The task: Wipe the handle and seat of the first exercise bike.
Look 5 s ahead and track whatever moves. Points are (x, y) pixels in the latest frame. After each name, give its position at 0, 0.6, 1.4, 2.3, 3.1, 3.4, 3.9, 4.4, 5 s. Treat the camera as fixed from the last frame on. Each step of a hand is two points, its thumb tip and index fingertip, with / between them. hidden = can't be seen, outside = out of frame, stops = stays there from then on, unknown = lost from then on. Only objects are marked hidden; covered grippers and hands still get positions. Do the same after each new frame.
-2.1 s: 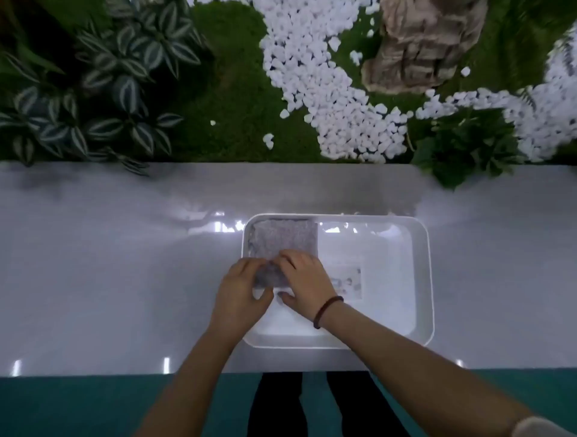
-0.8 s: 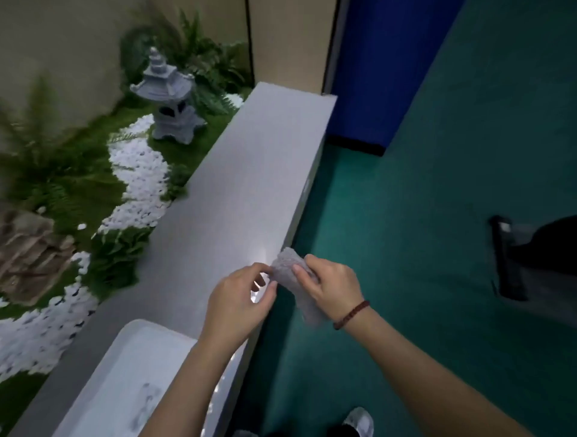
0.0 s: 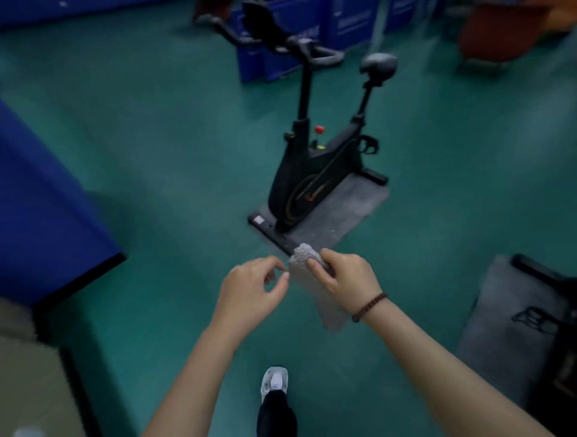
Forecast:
small grey towel: (316, 284) (369, 169) (410, 85) (341, 54) (324, 49) (322, 51) (326, 52) (321, 50) (329, 40)
left hand: (288, 274)/(285, 275) (355, 154)/(352, 160) (395, 81)/(393, 83) (336, 58)/(335, 62) (344, 45)/(329, 54) (343, 46)/(326, 58) (340, 48)/(326, 59) stops
right hand: (308, 259)/(335, 274) (369, 153)/(380, 162) (404, 71)/(406, 74) (337, 49)/(333, 52) (328, 42)/(311, 47) (328, 45)/(313, 53) (326, 41)/(319, 56) (321, 41)/(311, 50) (321, 29)/(316, 32)

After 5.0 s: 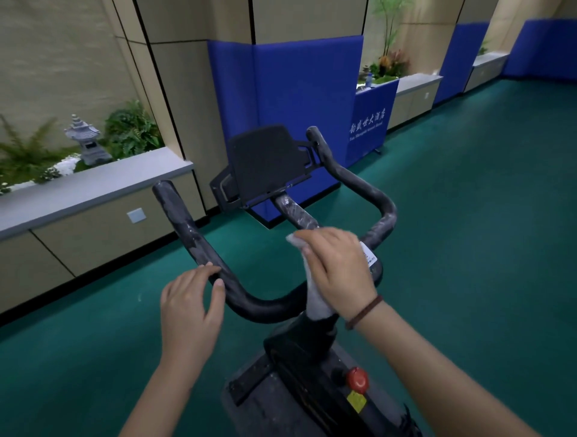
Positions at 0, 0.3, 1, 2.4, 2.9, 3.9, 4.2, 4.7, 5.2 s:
small grey towel: (313, 281) (316, 283) (295, 312) (212, 248) (231, 271) (162, 217) (133, 205) (183, 203) (212, 239)
left hand: (220, 279)/(221, 273) (219, 281)/(219, 275) (219, 282)/(220, 272) (212, 243)/(217, 242) (229, 267)/(236, 265) (152, 175)/(168, 187) (115, 171)/(130, 183) (198, 206)/(197, 211) (211, 237)/(221, 242)
right hand: (306, 246)/(295, 239) (313, 272)/(308, 263) (293, 280)/(286, 280) (272, 258)/(273, 257) (270, 259)/(271, 255) (272, 252)/(272, 251) (272, 253)/(271, 252) (272, 255)/(273, 256) (271, 256)/(272, 259)

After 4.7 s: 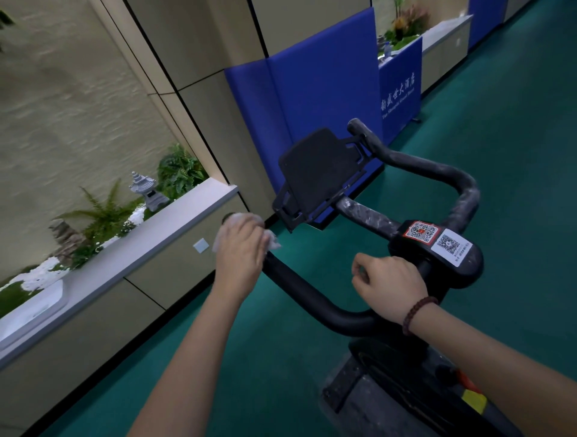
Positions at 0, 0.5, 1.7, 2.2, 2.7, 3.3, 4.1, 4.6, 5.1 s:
small grey towel: (252, 231) (288, 260) (314, 316) (378, 338) (412, 286) (460, 255) (471, 255) (470, 209) (452, 210)
left hand: (267, 231)/(266, 235) (287, 258)/(296, 261) (296, 293)/(302, 274) (333, 295)/(340, 304) (343, 296)/(342, 305) (346, 280)/(339, 302) (353, 234)/(345, 241) (353, 236)/(346, 247) (369, 242)/(364, 254)
right hand: (352, 264)/(352, 264) (351, 265)/(353, 267) (307, 329)/(314, 304) (390, 313)/(372, 301) (374, 314)/(368, 295) (467, 234)/(450, 224) (492, 267)/(461, 240) (476, 209)/(449, 201) (439, 208)/(442, 228)

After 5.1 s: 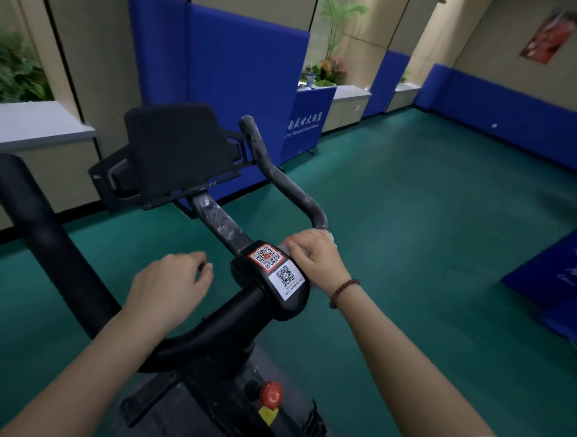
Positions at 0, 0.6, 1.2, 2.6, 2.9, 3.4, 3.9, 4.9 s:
small grey towel: (299, 243) (298, 246) (314, 221) (244, 117) (251, 127) (232, 126) (273, 163) (271, 158)
left hand: (210, 253)/(201, 265) (213, 255)/(206, 267) (183, 124)/(172, 99) (189, 129)/(171, 105) stops
right hand: (289, 238)/(286, 257) (295, 231)/(299, 250) (310, 212)/(317, 201) (248, 106)/(252, 107) (250, 127)/(249, 142) (231, 119)/(232, 126) (273, 157)/(280, 163) (273, 158)/(267, 155)

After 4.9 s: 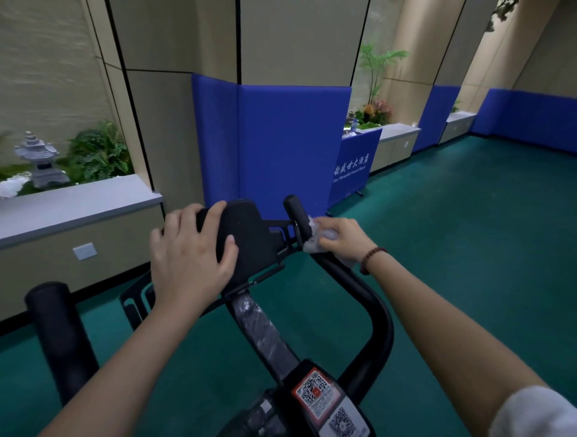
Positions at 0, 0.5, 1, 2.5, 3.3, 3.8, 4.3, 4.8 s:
small grey towel: (318, 238) (310, 252) (370, 324) (289, 381) (246, 297) (262, 284) (250, 279) (257, 291)
left hand: (225, 235)/(211, 207) (225, 234)/(211, 206) (223, 233)/(212, 204) (222, 235)/(212, 205) (222, 235)/(212, 203) (221, 236)/(212, 204) (220, 241)/(212, 207) (223, 366)/(228, 360)
right hand: (321, 238)/(313, 234) (310, 254)/(302, 235) (373, 330)/(360, 317) (301, 384)/(285, 341) (247, 297)/(253, 305) (255, 279)/(262, 263) (257, 277)/(245, 263) (247, 297)/(243, 275)

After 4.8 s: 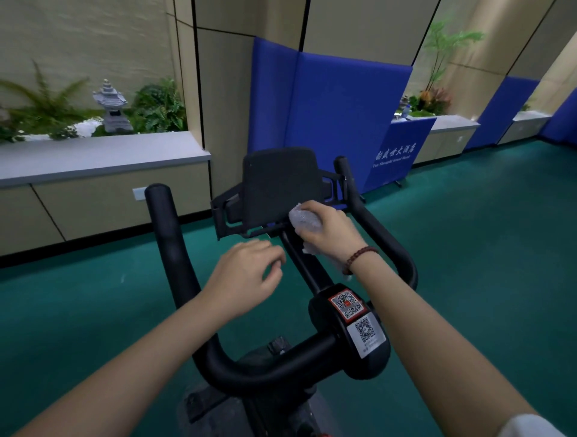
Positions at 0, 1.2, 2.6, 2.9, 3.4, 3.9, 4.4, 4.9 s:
small grey towel: (306, 224) (323, 233) (375, 269) (336, 276) (309, 282) (329, 285) (360, 312) (319, 309)
left hand: (280, 262)/(280, 266) (265, 270)/(260, 277) (285, 295)/(275, 300) (283, 296)/(270, 305) (278, 293)/(266, 300) (277, 292)/(261, 304) (281, 294)/(271, 300) (276, 281)/(279, 284)
right hand: (298, 227)/(295, 211) (314, 226)/(316, 216) (367, 266)/(359, 266) (331, 281)/(325, 290) (311, 290)/(302, 288) (330, 294)/(318, 290) (364, 330)/(344, 312) (309, 325)/(305, 308)

